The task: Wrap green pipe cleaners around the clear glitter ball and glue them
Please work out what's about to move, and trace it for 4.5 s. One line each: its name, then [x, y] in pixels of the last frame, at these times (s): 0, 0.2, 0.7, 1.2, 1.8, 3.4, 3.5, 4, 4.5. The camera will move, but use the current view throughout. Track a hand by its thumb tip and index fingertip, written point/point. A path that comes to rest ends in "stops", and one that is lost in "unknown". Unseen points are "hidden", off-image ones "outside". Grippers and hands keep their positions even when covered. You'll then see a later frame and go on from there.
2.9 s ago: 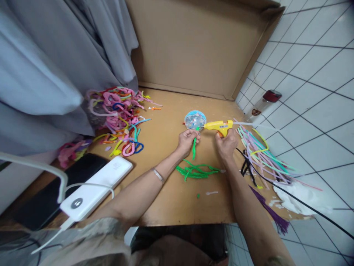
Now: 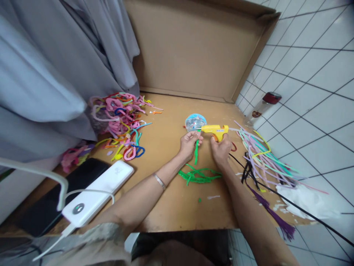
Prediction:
yellow hot glue gun: [218, 130] [221, 129] [221, 130] [234, 133] [231, 137] [234, 142] stops
green pipe cleaner: [197, 147] [198, 147] [197, 146] [198, 147] [197, 144] [190, 144] [192, 143] [209, 130] [203, 136]
right hand: [214, 137]/[217, 136] [217, 136]/[220, 135] [215, 135]/[219, 135] [229, 136]/[236, 138] [227, 139]/[237, 141] [194, 142]/[189, 139] [197, 142]/[192, 139] [213, 136]/[211, 137] [205, 140]/[205, 142]

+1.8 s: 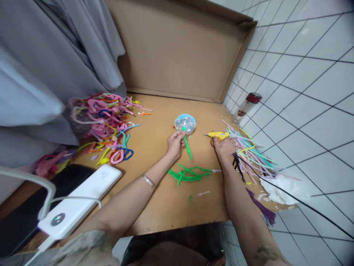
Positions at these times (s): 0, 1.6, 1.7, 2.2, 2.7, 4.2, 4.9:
green pipe cleaner: [186, 143] [180, 143] [182, 142] [197, 129] [192, 135] [194, 135] [195, 136]
right hand: [216, 137]/[225, 139] [183, 142]/[178, 139] [186, 141]/[181, 138] [202, 134]/[200, 136] [194, 139]/[194, 141] [196, 137]/[192, 135] [197, 136]/[195, 134]

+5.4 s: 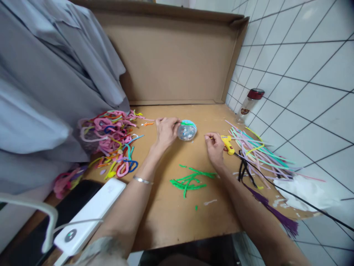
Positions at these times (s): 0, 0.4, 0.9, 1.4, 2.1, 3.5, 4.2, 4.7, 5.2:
clear glitter ball: [187, 131] [187, 131] [187, 131] [187, 131] [187, 131] hidden [178, 136] stops
left hand: [179, 124]/[181, 125] [180, 127]/[183, 127] [180, 130]/[183, 130] [169, 116]/[169, 114] [173, 125]/[170, 122] unknown
right hand: [207, 137]/[205, 138] [202, 128]/[199, 128] [189, 131]/[188, 130] [198, 131]/[197, 132] [195, 124]/[194, 126] [191, 129]/[191, 132] stops

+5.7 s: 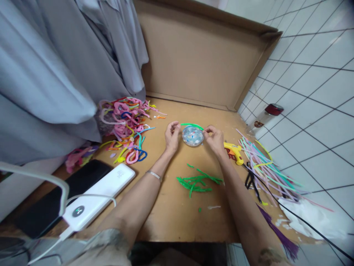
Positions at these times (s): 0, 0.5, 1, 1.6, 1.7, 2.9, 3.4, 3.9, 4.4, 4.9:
green pipe cleaner: [194, 126] [194, 126] [197, 127] [202, 118] [202, 117] [205, 115] [192, 123] [204, 122] [207, 122] [208, 122]
clear glitter ball: [193, 136] [193, 136] [193, 136] [194, 133] [194, 132] [181, 125] [177, 121] [192, 128] [195, 136] [196, 136]
left hand: [179, 125]/[178, 124] [179, 124]/[177, 123] [193, 133]/[191, 129] [194, 133]/[187, 121] [195, 134]/[189, 123] [184, 131]/[172, 120] [180, 126]/[166, 117] [195, 139]/[183, 121] [198, 148]/[189, 128] [199, 148]/[190, 126]
right hand: [204, 132]/[203, 134] [203, 132]/[201, 134] [203, 131]/[201, 134] [210, 127]/[209, 130] [210, 128]/[209, 130] [209, 127]/[209, 129] [194, 132]/[195, 130] [205, 133]/[206, 132] [207, 132]/[209, 133] [207, 131]/[209, 132]

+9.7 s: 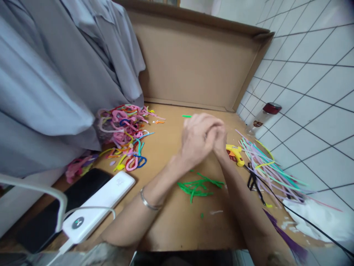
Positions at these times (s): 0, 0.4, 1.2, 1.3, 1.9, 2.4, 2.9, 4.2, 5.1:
green pipe cleaner: [188, 117] [206, 130] [198, 127] [199, 128] [200, 130] [199, 130] [197, 127] [197, 130] [196, 131]
left hand: [220, 125]/[226, 125] [201, 125]/[200, 128] [192, 125]/[194, 126] [193, 126]/[195, 127] [193, 128]/[194, 129] [194, 127]/[196, 125] [187, 126]/[188, 125] [188, 132]/[189, 131] [187, 133]/[189, 135]
right hand: [205, 127]/[205, 129] [200, 128]/[199, 130] [211, 128]/[210, 129] [209, 128]/[208, 130] [209, 130]/[207, 131] [204, 131]/[201, 133] [209, 130]/[206, 132] [206, 135]/[202, 135] [205, 136]/[202, 133]

